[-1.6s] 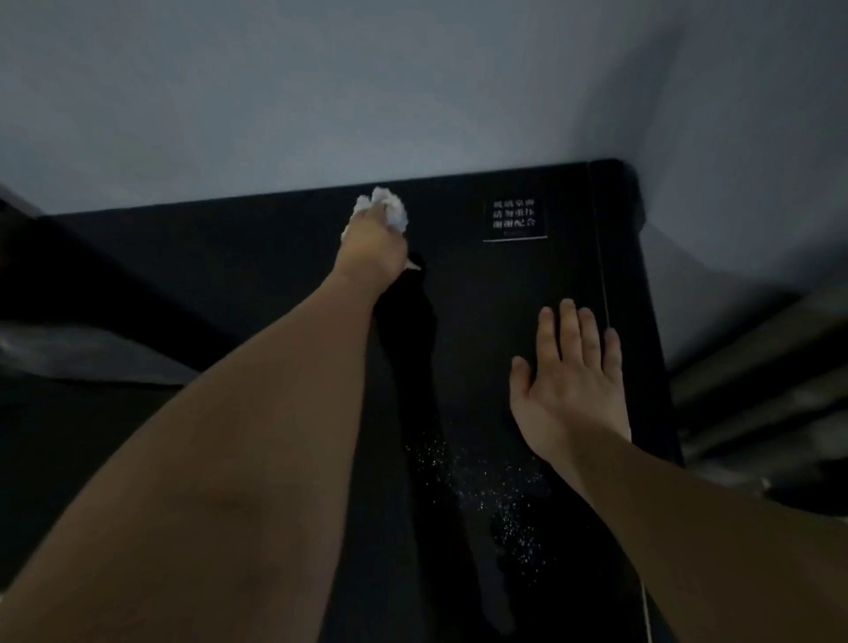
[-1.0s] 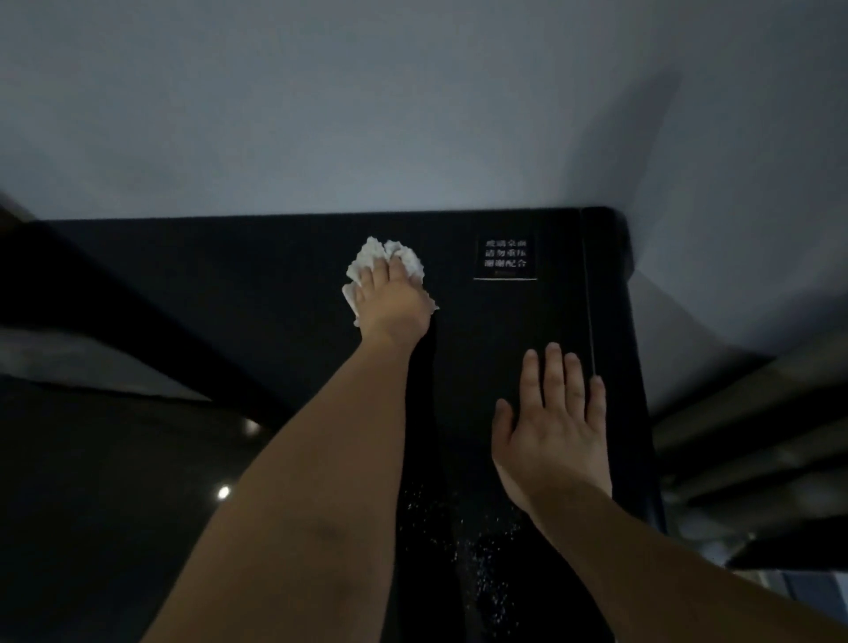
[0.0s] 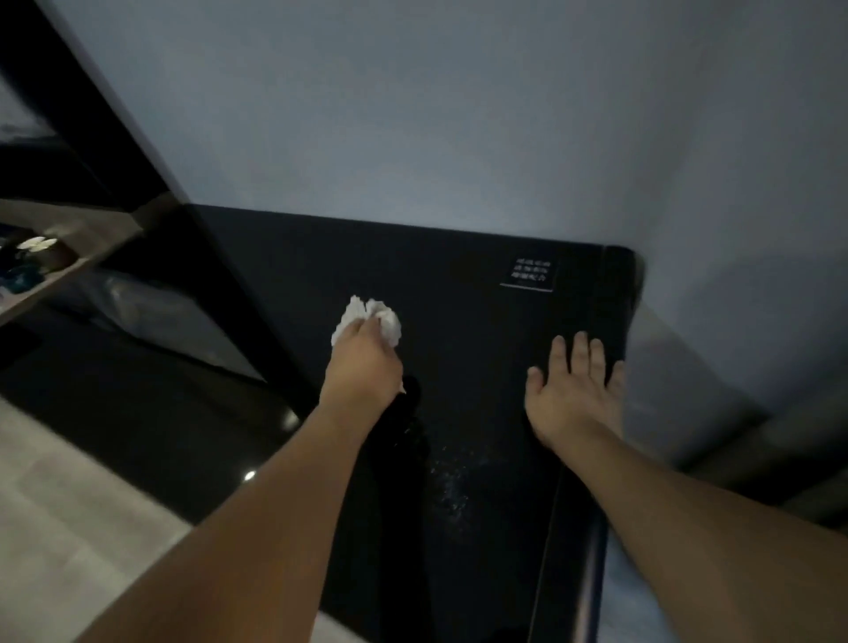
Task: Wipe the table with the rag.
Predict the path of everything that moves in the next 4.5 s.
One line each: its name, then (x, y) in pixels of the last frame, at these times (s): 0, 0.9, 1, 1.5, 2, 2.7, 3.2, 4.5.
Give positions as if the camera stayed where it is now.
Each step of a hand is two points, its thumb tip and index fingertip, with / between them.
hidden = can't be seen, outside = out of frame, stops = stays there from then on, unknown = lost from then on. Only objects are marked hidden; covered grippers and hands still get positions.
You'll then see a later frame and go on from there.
white rag: (367, 322) (463, 272) (451, 286) (332, 530) (421, 333) (522, 271) (466, 360) (591, 267)
left hand: (373, 345)/(378, 322) (491, 286)/(480, 258) (478, 299)/(468, 273) (380, 578)/(347, 486) (423, 359)/(427, 333) (546, 282)/(543, 257) (501, 373)/(491, 339) (617, 256)/(600, 244)
right hand: (537, 365)/(563, 333) (532, 366)/(556, 336) (534, 365)/(560, 330) (543, 377)/(572, 348) (554, 369)/(596, 340) (555, 360)/(597, 333) (553, 371)/(593, 342) (589, 382)/(619, 355)

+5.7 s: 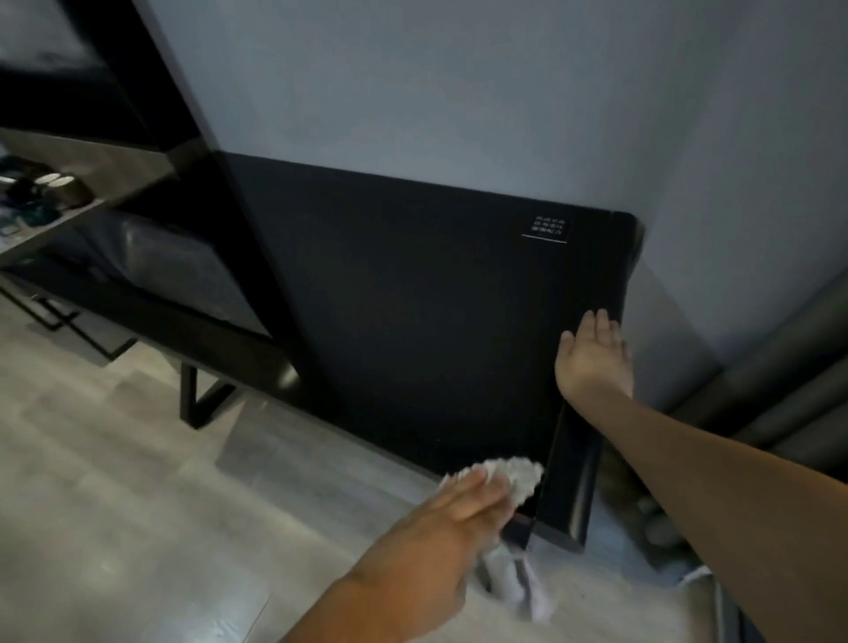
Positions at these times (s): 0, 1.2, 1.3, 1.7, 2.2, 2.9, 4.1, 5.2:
white rag: (507, 497) (439, 356) (497, 373) outside (448, 335) (152, 229) outside (22, 134)
left hand: (474, 539)/(523, 484) (445, 390)/(440, 339) (496, 401)/(503, 354) (565, 618)/(595, 615) (360, 327)/(386, 243) outside/(25, 152) outside outside
right hand: (571, 332)/(592, 314) (566, 335)/(583, 318) (571, 334)/(580, 316) (565, 377)/(583, 350) (595, 377)/(610, 261) (186, 187)/(207, 127) outside outside

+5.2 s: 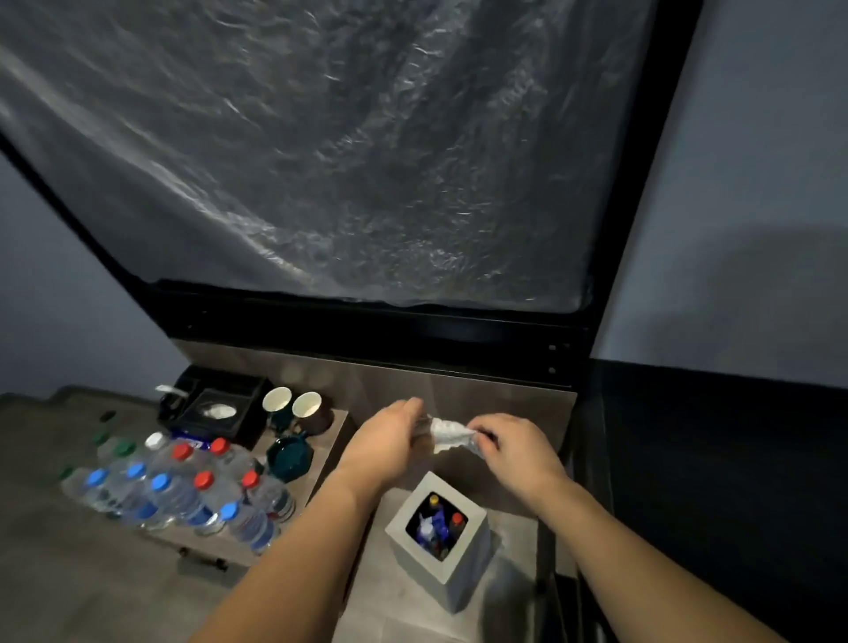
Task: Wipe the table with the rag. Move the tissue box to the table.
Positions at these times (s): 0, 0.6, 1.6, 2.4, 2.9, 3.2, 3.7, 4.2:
white rag: (449, 434) (487, 364) (479, 351) stops
black tissue box: (216, 408) (216, 408) (216, 408) (216, 408) (216, 408) (216, 408) (213, 404) (192, 393)
left hand: (428, 437)/(424, 418) (484, 380)/(486, 369) (412, 373)/(411, 355) outside outside/(0, 411) (61, 363)/(81, 353) (207, 391)/(219, 388) (178, 379)/(192, 379)
right hand: (476, 434)/(463, 428) (517, 382)/(512, 376) (450, 379)/(455, 344) (84, 483)/(72, 455) (134, 401)/(138, 380) (170, 376)/(181, 360) (229, 395)/(233, 390) (214, 383)/(214, 379)

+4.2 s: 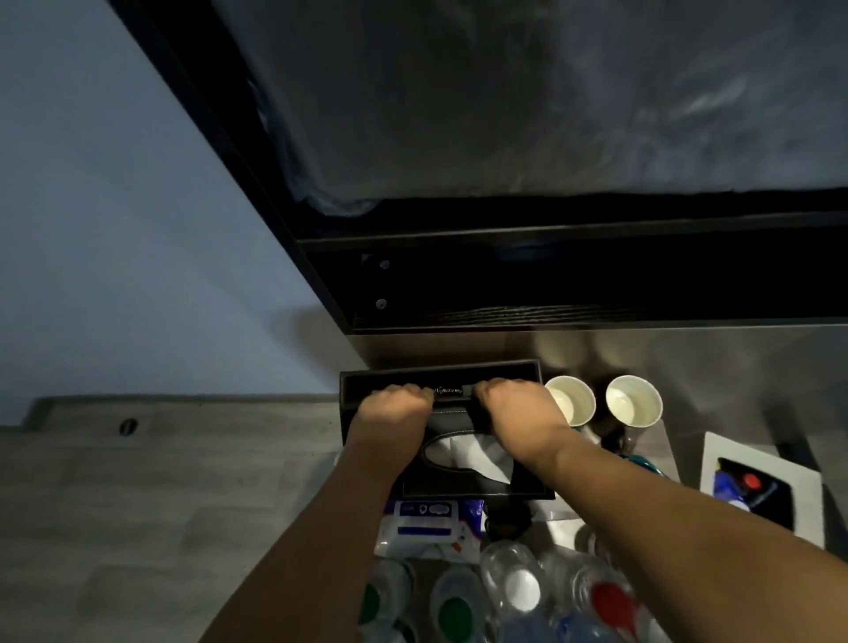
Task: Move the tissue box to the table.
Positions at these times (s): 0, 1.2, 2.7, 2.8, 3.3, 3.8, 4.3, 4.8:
black tissue box: (450, 434) hidden hidden hidden outside outside outside outside

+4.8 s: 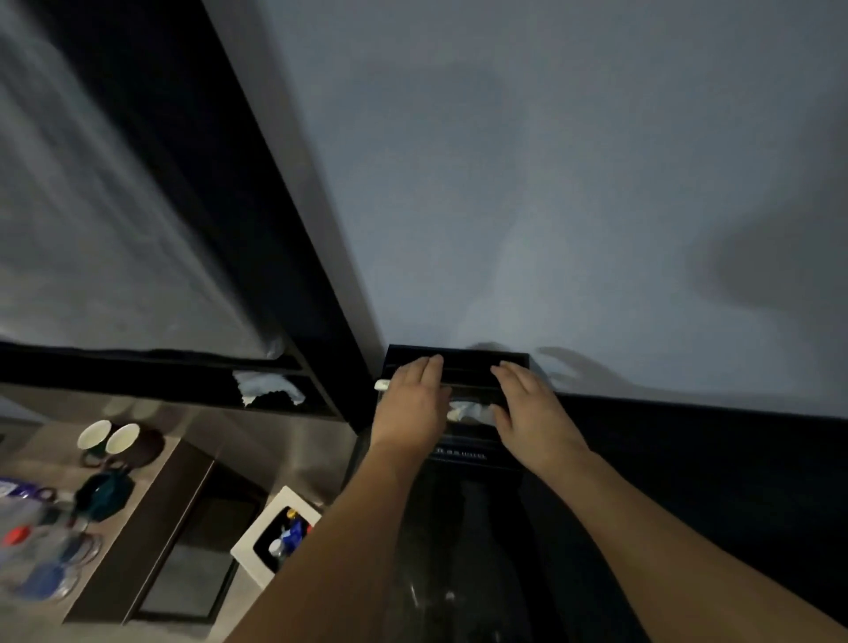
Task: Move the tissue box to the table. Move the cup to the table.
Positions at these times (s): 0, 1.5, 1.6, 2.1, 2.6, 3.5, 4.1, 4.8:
dark green cup with white inside: (95, 440) (95, 440) (95, 440) (95, 440) (95, 440) (103, 434) outside outside
dark brown cup with white inside: (131, 444) (131, 444) (131, 444) (131, 444) (131, 444) (128, 438) (44, 418) outside
left hand: (446, 384)/(435, 353) outside outside outside outside (101, 450)/(106, 422) outside outside
right hand: (492, 401)/(495, 359) outside outside outside outside (94, 448)/(126, 428) outside/(50, 404) outside

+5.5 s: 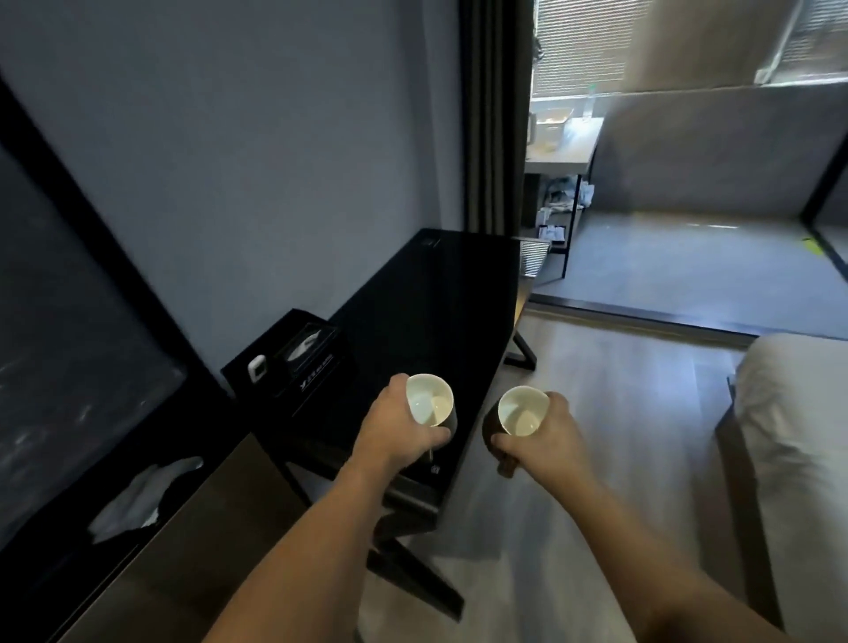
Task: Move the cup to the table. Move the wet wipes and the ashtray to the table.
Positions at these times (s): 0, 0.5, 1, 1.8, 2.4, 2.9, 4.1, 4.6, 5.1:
dark green cup with white inside: (429, 403) (517, 274) (453, 248) (343, 290) (324, 299) (321, 296) (390, 233) hidden hidden
dark brown cup with white inside: (521, 415) (579, 283) (504, 240) (365, 281) (336, 289) (335, 289) (401, 224) hidden hidden
left hand: (450, 430)/(416, 383) (533, 290)/(507, 264) (468, 264)/(438, 250) (359, 303)/(326, 305) (340, 314)/(306, 316) (335, 318)/(301, 318) (392, 327)/(372, 332) outside outside
right hand: (497, 438)/(534, 401) (562, 293)/(592, 271) (499, 254)/(504, 234) (372, 298)/(362, 288) (348, 307)/(328, 298) (345, 310)/(333, 298) (391, 292)/(358, 284) (432, 511)/(378, 533) outside

